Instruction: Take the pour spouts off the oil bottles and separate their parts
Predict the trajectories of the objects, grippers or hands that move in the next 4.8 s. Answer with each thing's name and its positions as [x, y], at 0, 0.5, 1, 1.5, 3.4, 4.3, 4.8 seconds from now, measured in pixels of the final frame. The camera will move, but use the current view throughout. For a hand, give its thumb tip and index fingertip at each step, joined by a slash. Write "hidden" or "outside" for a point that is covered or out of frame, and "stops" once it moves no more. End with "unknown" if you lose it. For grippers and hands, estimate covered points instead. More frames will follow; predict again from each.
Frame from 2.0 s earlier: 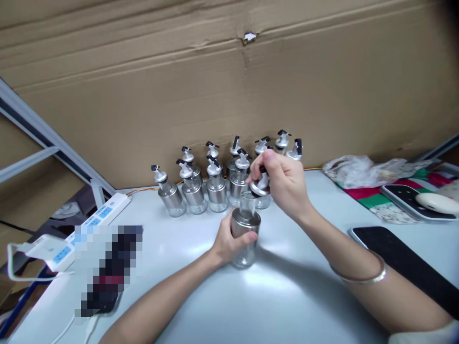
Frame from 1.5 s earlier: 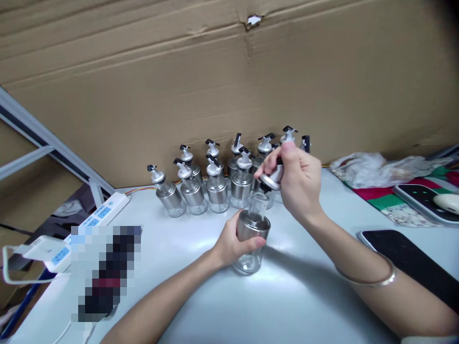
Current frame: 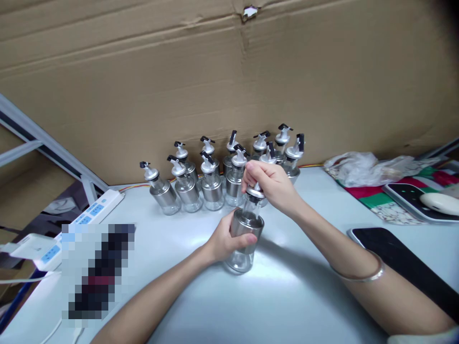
glass oil bottle with steel sleeve: [244, 236] [244, 237] [246, 236] [247, 237] hidden [165, 190] [167, 191]
silver pour spout with black lever: [255, 190] [254, 191] [255, 188] [258, 186] hidden [154, 166] [156, 167]
glass oil bottle with steel sleeve: [290, 171] [290, 171] [290, 171] [290, 171] [290, 171] [284, 179] [286, 178]
right hand: [246, 162]/[255, 186] [239, 170]/[249, 191] [243, 176]/[241, 177] [254, 198]/[250, 186] [302, 129]/[328, 106] [312, 133]/[285, 155] unknown

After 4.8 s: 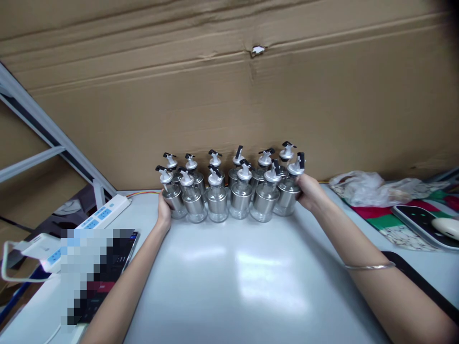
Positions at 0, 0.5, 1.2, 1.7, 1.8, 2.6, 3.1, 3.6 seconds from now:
silver pour spout with black lever: [302, 165] [305, 164] [305, 164] [305, 164] [305, 164] [305, 164] [305, 164] [312, 160]
left hand: [161, 189]/[169, 190] [164, 188]/[165, 178] [204, 205]/[171, 181] [204, 208]/[171, 183] [201, 206]/[167, 182] [175, 194]/[166, 182] [163, 191]/[172, 184] [162, 191]/[170, 185]

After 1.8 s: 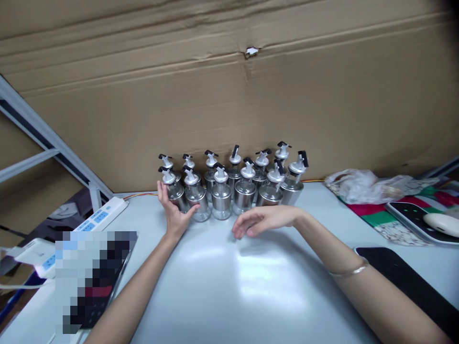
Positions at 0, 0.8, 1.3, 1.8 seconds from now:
left hand: [199, 206]/[164, 184] [173, 195]/[163, 183] [161, 192]/[170, 185] [160, 192]/[168, 186]
right hand: [247, 237]/[234, 235] [266, 215]/[262, 219] [272, 194]/[269, 199] [285, 160]/[297, 148]

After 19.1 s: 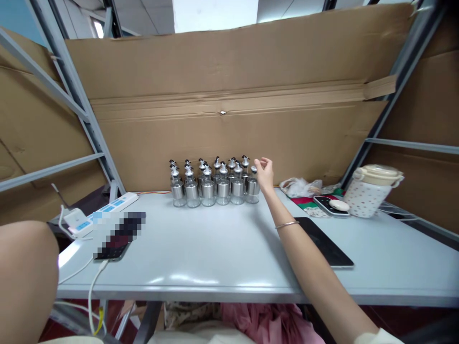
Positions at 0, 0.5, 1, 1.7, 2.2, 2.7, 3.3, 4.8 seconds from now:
glass oil bottle with steel sleeve: [253, 188] [253, 195] [227, 216] [227, 228] [233, 226] [249, 203] [251, 191] [250, 189]
silver pour spout with black lever: [254, 169] [257, 172] [228, 189] [230, 196] [239, 188] [250, 181] [258, 184] [219, 215]
right hand: [256, 161]/[261, 159] [252, 175]/[254, 172] [226, 194]/[222, 191] [230, 203]/[224, 196] [241, 192]/[236, 192] [247, 185]/[248, 177] [256, 185]/[255, 182] [220, 214]/[216, 206]

